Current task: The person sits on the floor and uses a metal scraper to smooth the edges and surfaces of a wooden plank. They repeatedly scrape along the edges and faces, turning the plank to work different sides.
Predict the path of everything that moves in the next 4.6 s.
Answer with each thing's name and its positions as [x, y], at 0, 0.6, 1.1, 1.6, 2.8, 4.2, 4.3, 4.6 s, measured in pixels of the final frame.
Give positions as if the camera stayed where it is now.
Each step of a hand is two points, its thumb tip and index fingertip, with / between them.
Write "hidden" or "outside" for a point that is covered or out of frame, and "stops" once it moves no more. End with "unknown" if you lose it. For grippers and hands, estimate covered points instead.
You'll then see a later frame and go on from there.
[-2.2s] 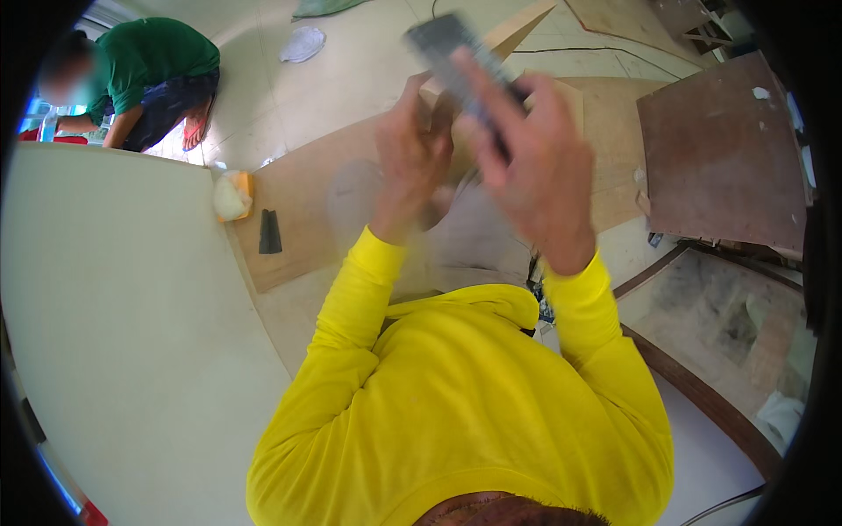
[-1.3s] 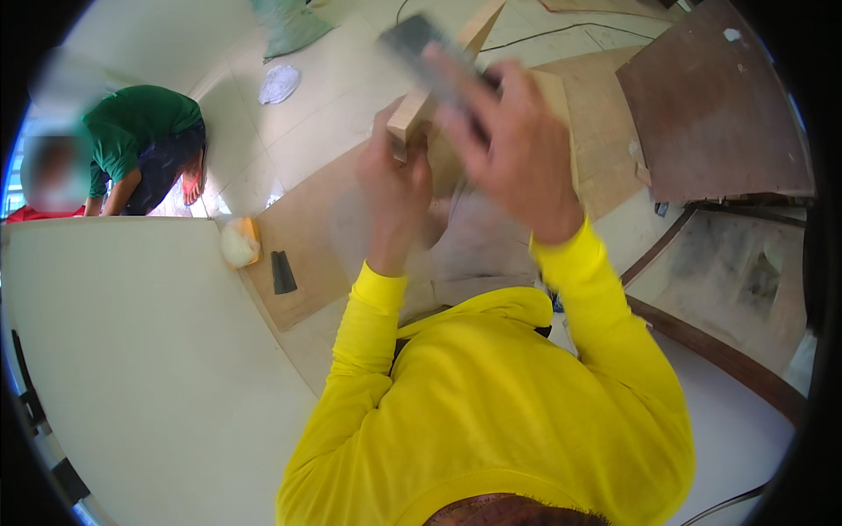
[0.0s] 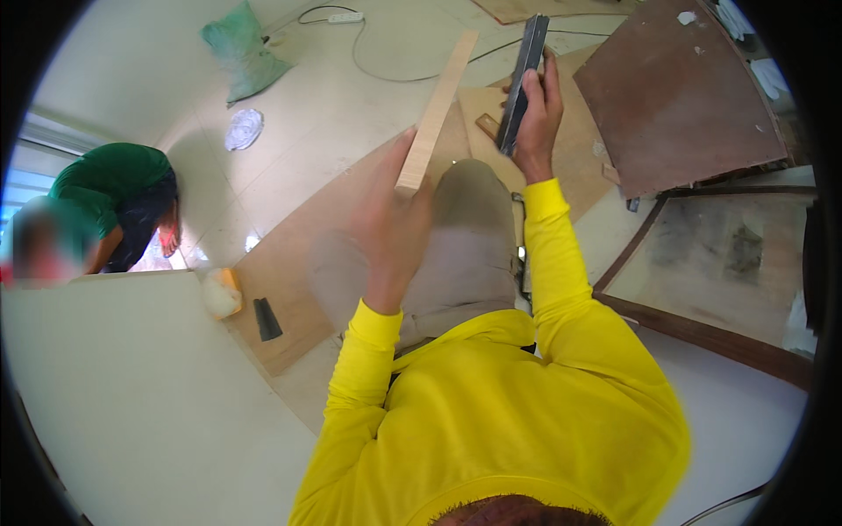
dark rectangular sanding block: [522, 82] [483, 103] [454, 62] [451, 84] [463, 59] [467, 103] [461, 101] [451, 87]
left hand: [421, 169]/[403, 131] [434, 172]/[409, 111] [434, 165]/[415, 109] [431, 165]/[409, 110] [441, 173]/[421, 110] [434, 178]/[413, 121] [435, 175]/[414, 119] [428, 171]/[406, 110]
right hand: [527, 70]/[535, 48] [488, 99]/[496, 62] [453, 66]/[462, 29] [447, 73]/[457, 29] [463, 67]/[470, 32] [471, 110]/[480, 71] [459, 108]/[468, 64] [446, 79]/[453, 34]

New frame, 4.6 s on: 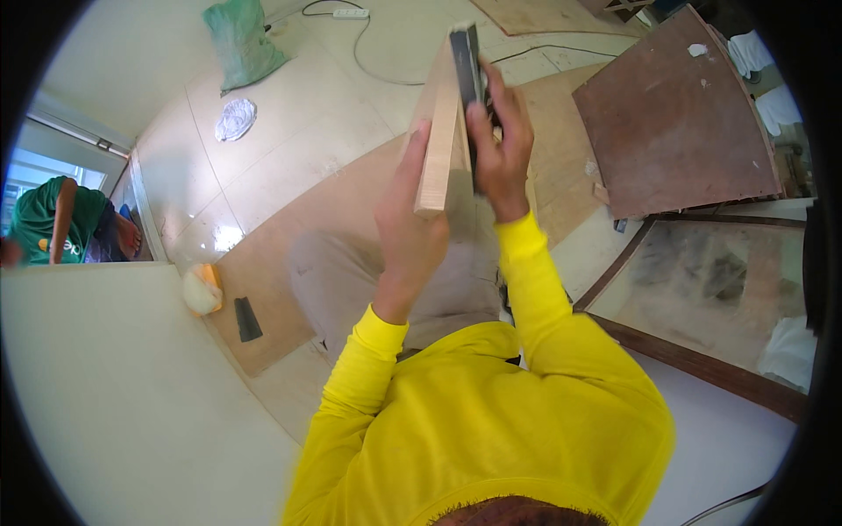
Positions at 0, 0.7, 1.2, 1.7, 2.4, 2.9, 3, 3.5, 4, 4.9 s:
dark rectangular sanding block: [471, 103] [471, 91] [458, 77] [462, 45] [475, 150] [469, 148] [467, 150] [466, 162] [469, 165] [492, 146]
light wooden plank: [439, 124] [415, 112] [418, 117] [417, 119] [390, 90] [389, 91] [389, 93] [389, 98] [395, 107] [398, 114]
left hand: [434, 185]/[420, 121] [416, 171]/[388, 113] [425, 172]/[402, 113] [424, 170]/[401, 112] [384, 25]/outside [382, 21]/outside [384, 18]/outside [386, 8]/outside [405, 6]/outside [412, 29]/[393, 2]
right hand: [467, 94]/[480, 48] [470, 91]/[485, 56] [454, 59]/[468, 23] [454, 41]/[467, 10] [482, 133]/[484, 121] [474, 133]/[475, 119] [471, 137]/[473, 122] [471, 148]/[473, 133] [474, 149]/[475, 136] [493, 136]/[496, 113]

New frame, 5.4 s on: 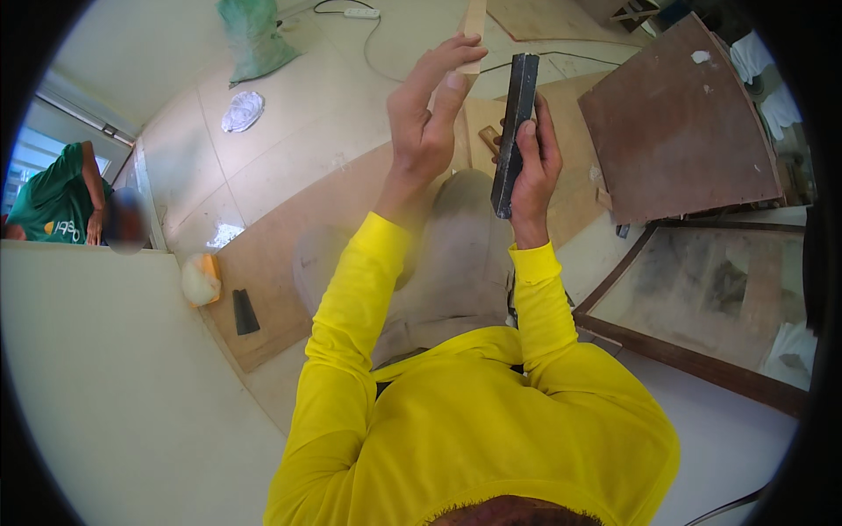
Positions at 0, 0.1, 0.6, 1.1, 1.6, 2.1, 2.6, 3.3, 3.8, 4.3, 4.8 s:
dark rectangular sanding block: [514, 134] [517, 137] [510, 125] [509, 123] [560, 140] [549, 143] [556, 137] [576, 103] [594, 94] [600, 110] [607, 130]
light wooden plank: [468, 59] [479, 63] [489, 95] [487, 104] [461, 149] [477, 138] [476, 137] [477, 140] [481, 142] [483, 146] [484, 151]
left hand: [459, 72]/[477, 54] [465, 74]/[482, 61] [496, 116]/[495, 87] [503, 80]/[505, 76] [480, 28]/[464, 57] [502, 18]/[484, 41] [497, 16]/[482, 41] [499, 17]/[483, 43] [504, 21]/[489, 44] [506, 23]/[491, 45] [509, 29]/[491, 51]
right hand: [526, 119]/[532, 91] [530, 120]/[535, 91] [544, 110]/[513, 80] [540, 103]/[514, 73] [544, 148]/[579, 118] [507, 160]/[559, 133] [514, 154]/[569, 124] [529, 131]/[582, 98] [546, 123]/[599, 92] [562, 139]/[606, 99] [571, 149]/[613, 102]

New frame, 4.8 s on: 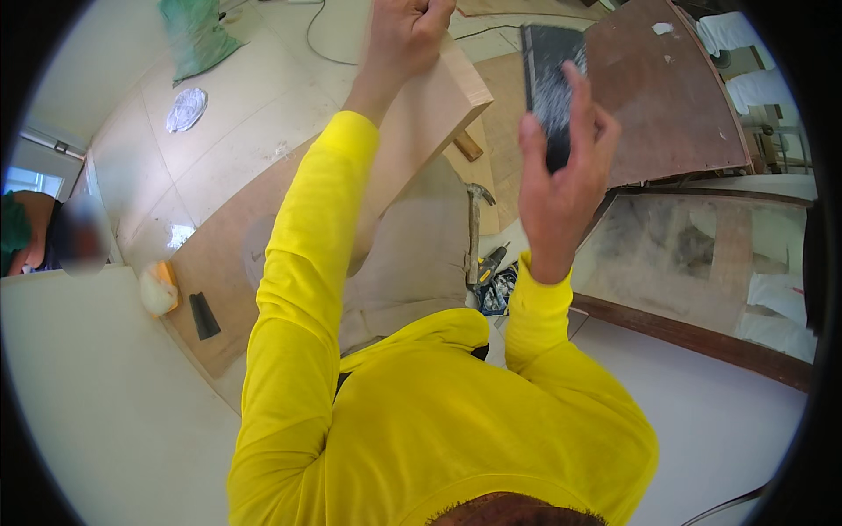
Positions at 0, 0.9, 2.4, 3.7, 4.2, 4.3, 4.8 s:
dark rectangular sanding block: [555, 92] [443, 166] [410, 164] [409, 117] [408, 87] [462, 19] outside
light wooden plank: [424, 125] [382, 166] [373, 117] [376, 90] [374, 101] [378, 99] [364, 91]
left hand: outside/[429, 21] [383, 34]/[383, 30] [397, 154]/[379, 138] [360, 162]/[346, 128] [362, 160]/[346, 125] [365, 161]/[347, 126] [348, 150]/[329, 139]
right hand: [515, 115]/[561, 62] [479, 152]/[439, 132] [447, 143]/[416, 111] [439, 151]/[398, 95] [440, 119]/[401, 66] [467, 59]/[447, 8] [470, 21]/outside

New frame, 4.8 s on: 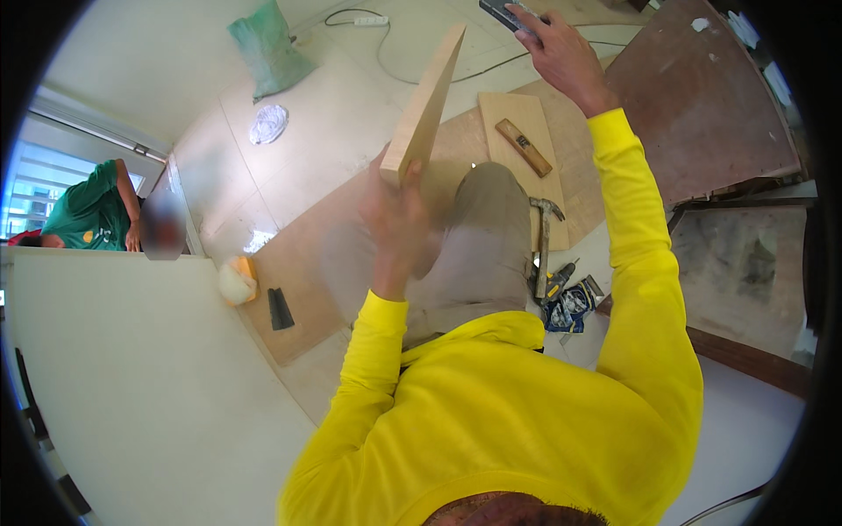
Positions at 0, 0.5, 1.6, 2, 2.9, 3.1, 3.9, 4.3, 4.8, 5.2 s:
dark rectangular sanding block: [510, 16] [499, 8] [498, 75] [498, 102] [502, 105] [504, 87] [541, 95] [537, 89] [521, 74] [495, 57]
light wooden plank: [425, 110] [420, 109] [462, 118] [466, 122] [464, 122] [468, 124] [466, 95] [460, 76] stops
left hand: [414, 162]/[397, 153] [404, 164]/[389, 155] [455, 162]/[453, 120] [462, 160]/[456, 122] [459, 166]/[457, 122] [462, 161]/[458, 123] [482, 120]/[477, 64] [473, 67]/[461, 26] [470, 48]/[454, 12] [467, 80]/[449, 37]
right hand: [509, 40]/[490, 4] [497, 34]/[472, 0] [494, 72]/[506, 29] [498, 82]/[509, 38] [499, 90]/[509, 47] [501, 88]/[512, 46] [545, 79]/[557, 52] [538, 74]/[550, 49] [519, 63]/[528, 36] [492, 51]/[499, 22]

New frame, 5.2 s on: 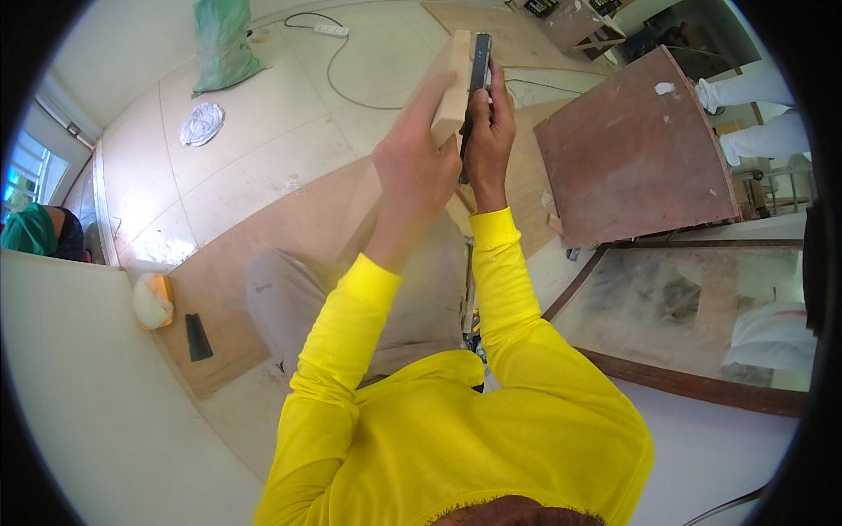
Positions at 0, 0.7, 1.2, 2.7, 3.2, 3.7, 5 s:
dark rectangular sanding block: [475, 100] [463, 121] [467, 113] [502, 149] [484, 183] [498, 164] [486, 42]
light wooden plank: [445, 112] [432, 139] [435, 145] [424, 121] [420, 94] [422, 94] [424, 144]
left hand: [447, 122]/[447, 74] [416, 197]/[430, 136] [427, 185]/[432, 140] [426, 136]/[425, 90] [443, 66]/[439, 26] [447, 72]/[440, 31] [417, 187]/[407, 144]
right hand: [475, 94]/[489, 65] [465, 108]/[480, 72] [466, 117]/[481, 79] [507, 138]/[522, 114] [488, 170]/[498, 146] [500, 150]/[508, 121] [488, 55]/[492, 28]

